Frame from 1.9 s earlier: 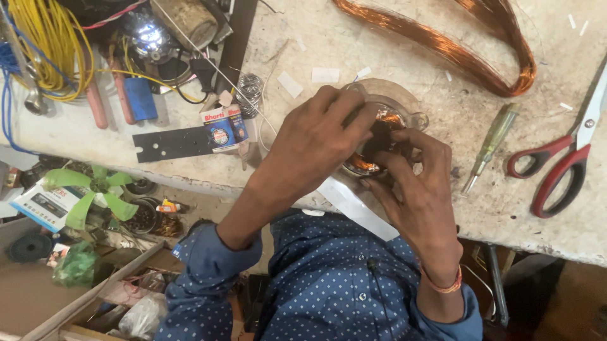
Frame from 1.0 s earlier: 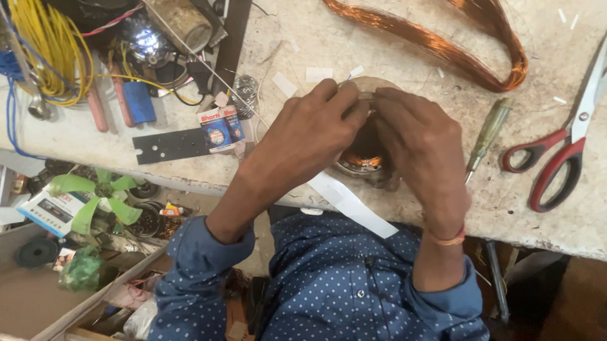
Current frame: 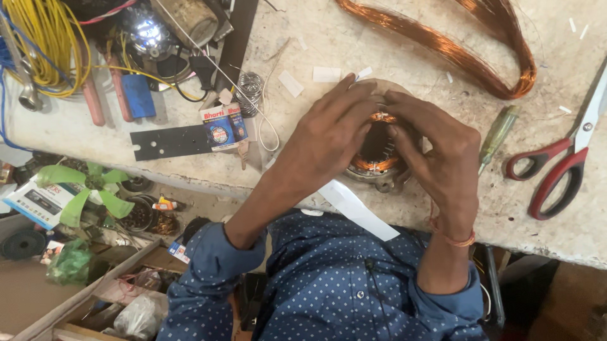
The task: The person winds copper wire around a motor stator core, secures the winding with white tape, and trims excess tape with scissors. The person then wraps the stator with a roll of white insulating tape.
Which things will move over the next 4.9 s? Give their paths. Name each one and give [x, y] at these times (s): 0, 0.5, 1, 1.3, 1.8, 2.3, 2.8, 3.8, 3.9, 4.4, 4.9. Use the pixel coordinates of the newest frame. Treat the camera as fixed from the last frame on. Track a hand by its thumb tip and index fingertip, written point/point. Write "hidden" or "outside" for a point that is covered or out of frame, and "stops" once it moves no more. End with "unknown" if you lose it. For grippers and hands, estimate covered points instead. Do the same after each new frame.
motor stator with copper windings: [377, 141] [380, 141] [377, 139] [393, 128] [386, 130] [388, 127] [390, 128] [411, 147] [416, 146] [429, 149] [408, 138]
left hand: [365, 126]/[374, 102] [366, 125]/[380, 98] [384, 177]/[389, 147] [422, 157]/[392, 99] [407, 73]/[370, 111] [414, 68]/[364, 114] [416, 69]/[363, 113] [453, 88]/[397, 117] [453, 92]/[399, 121] [461, 94]/[415, 119] [441, 81]/[387, 109]
right hand: [391, 127]/[390, 102] [402, 121]/[398, 100] [420, 124]/[421, 106] [436, 119]/[436, 88] [410, 140]/[422, 97] [415, 130]/[428, 96] [419, 136]/[429, 97] [426, 152]/[416, 112] [419, 152]/[419, 108] [420, 162]/[416, 114] [420, 150]/[428, 101]

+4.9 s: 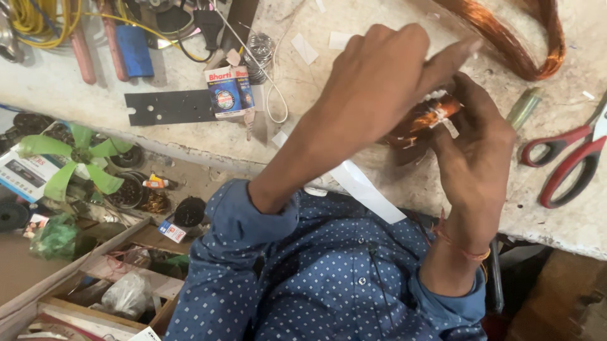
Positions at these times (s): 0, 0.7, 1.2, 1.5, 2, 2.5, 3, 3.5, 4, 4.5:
motor stator with copper windings: [427, 116] [410, 105] [401, 100] [397, 90] [403, 104] [397, 109] [395, 110] [398, 112] [399, 111] [407, 100]
left hand: [473, 51]/[407, 83] [456, 42]/[388, 69] [420, 31]/[400, 69] [395, 15]/[389, 64] [421, 67]/[403, 66] [382, 83]/[389, 64] [379, 70]/[382, 65] [385, 67]/[385, 60] [387, 83]/[392, 52] [387, 106]/[386, 32]
right hand: [438, 130]/[452, 77] [442, 112]/[451, 74] [408, 120]/[460, 70] [431, 106]/[467, 67] [449, 97]/[460, 93] [443, 93]/[450, 90] [441, 101]/[452, 90] [441, 97]/[451, 86] [445, 94]/[455, 80] [457, 85]/[454, 80]

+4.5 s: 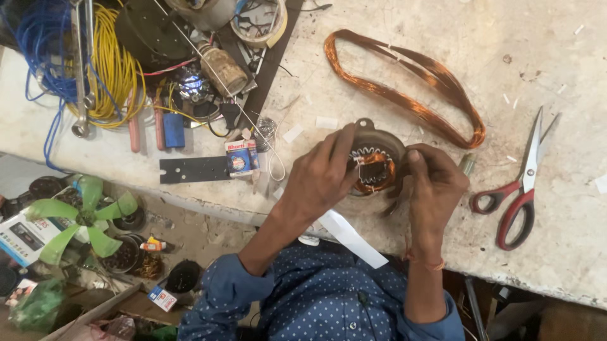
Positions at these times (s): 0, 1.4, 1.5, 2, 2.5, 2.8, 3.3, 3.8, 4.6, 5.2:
motor stator with copper windings: [374, 163] [442, 174] [437, 173] [406, 160] [388, 170] [383, 172] [376, 173] [385, 172] stops
roll of white tape: [365, 180] [360, 173] [360, 171] [310, 99] [323, 59] [321, 51] [182, 19] [343, 68] [416, 161] [407, 152]
left hand: [361, 167]/[354, 119] [381, 229]/[373, 192] [374, 217]/[368, 182] [318, 148]/[311, 119] [323, 108]/[305, 75] [306, 94]/[302, 54] [123, 70]/[137, 22] [208, 54]/[285, 65] [389, 209]/[402, 193] [405, 209]/[407, 177]
right hand: [411, 152]/[409, 149] [488, 191]/[482, 185] [482, 192]/[476, 185] [448, 180]/[441, 174] [432, 178]/[428, 171] [428, 177]/[421, 171] [419, 174]/[409, 172] [458, 173]/[463, 161] [461, 196]/[487, 158] [473, 187]/[462, 150]

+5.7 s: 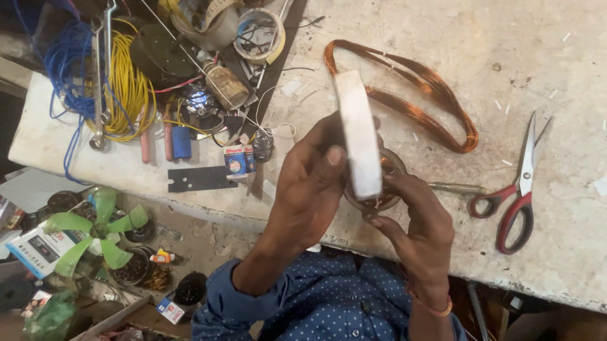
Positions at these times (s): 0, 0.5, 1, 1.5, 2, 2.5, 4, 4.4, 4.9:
roll of white tape: [358, 134] [352, 153] [325, 152] [334, 151] [344, 140] [325, 139] [326, 114] [318, 107] [335, 108]
left hand: [335, 159]/[357, 124] [362, 184]/[364, 137] [348, 210]/[335, 145] [340, 211]/[331, 163] [350, 199]/[342, 159] [352, 182]/[331, 139] [314, 143]/[333, 140] [316, 131]/[326, 129] [333, 140]/[341, 135]
right hand: [368, 219]/[388, 177] [375, 199]/[390, 182] [354, 173]/[363, 173] [366, 158]/[374, 163] [346, 229]/[353, 224] [390, 164]/[408, 165] [318, 225]/[317, 213] [412, 229]/[422, 217] [495, 213]/[525, 214]

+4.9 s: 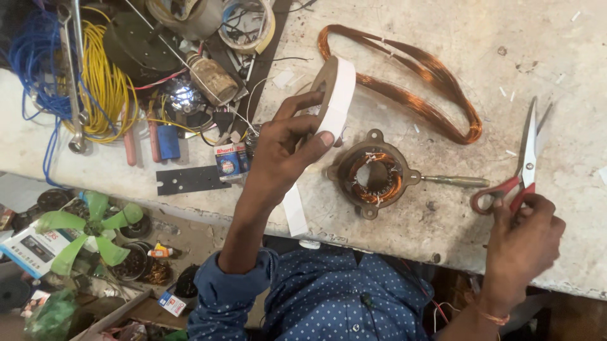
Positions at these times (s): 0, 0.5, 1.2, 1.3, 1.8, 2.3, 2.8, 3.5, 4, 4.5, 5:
roll of white tape: [332, 102] [337, 106] [337, 110] [335, 110] [342, 120] [350, 116] [351, 120] [286, 118] [284, 130] stops
red-handled scissors: [526, 178] [516, 184] [352, 241] [356, 239] [353, 210] [357, 201] [350, 204] [544, 182] stops
short cut piece of white tape: hidden hidden hidden hidden hidden hidden [323, 151] [321, 154] [323, 155] [386, 208] [402, 230]
left hand: [330, 138]/[339, 131] [330, 142]/[332, 142] [319, 140]/[322, 143] [315, 138]/[319, 142] [325, 154]/[323, 157] [324, 149]/[323, 154] [323, 164]/[324, 158] [306, 169]/[306, 167] [320, 171]/[317, 169] [401, 207]/[403, 213] [377, 163]/[370, 134]
right hand: [496, 203]/[527, 204] [518, 212]/[545, 190] [373, 251]/[335, 251] [379, 254]/[335, 253] [420, 231]/[324, 226] [417, 212]/[345, 229] [423, 232]/[331, 231] [480, 202]/[546, 186] [498, 201]/[530, 191] [401, 206]/[418, 196] [401, 227]/[403, 220]

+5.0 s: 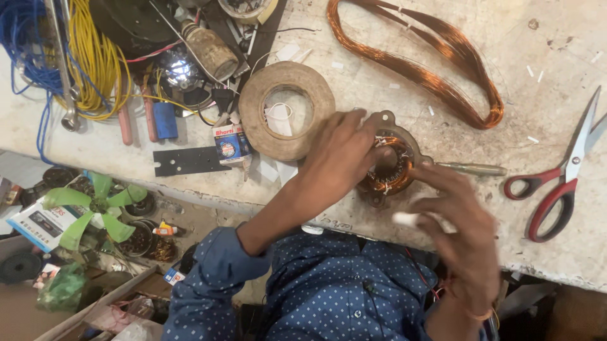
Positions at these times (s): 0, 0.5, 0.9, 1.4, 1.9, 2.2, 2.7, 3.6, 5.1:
motor stator with copper windings: [387, 161] [392, 165] [391, 164] [393, 174] [393, 164] [395, 165] [399, 166] [391, 165] [388, 163]
short cut piece of white tape: [410, 220] [372, 232] [374, 232] [475, 192] [407, 185] [424, 160] [412, 156] [430, 158] [392, 141]
left hand: [386, 148]/[380, 116] [390, 144]/[409, 122] [417, 141]/[413, 122] [417, 162]/[427, 129] [419, 131]/[414, 106] [392, 160]/[406, 141] [403, 173]/[406, 136] [369, 99]/[379, 75] [377, 150]/[367, 139]
right hand: [409, 216]/[412, 209] [382, 231]/[381, 222] [384, 232]/[382, 223] [487, 193]/[490, 191] [427, 178]/[444, 175] [413, 155]/[430, 149] [415, 148]/[437, 144] [455, 157]/[470, 157] [399, 148]/[418, 143]

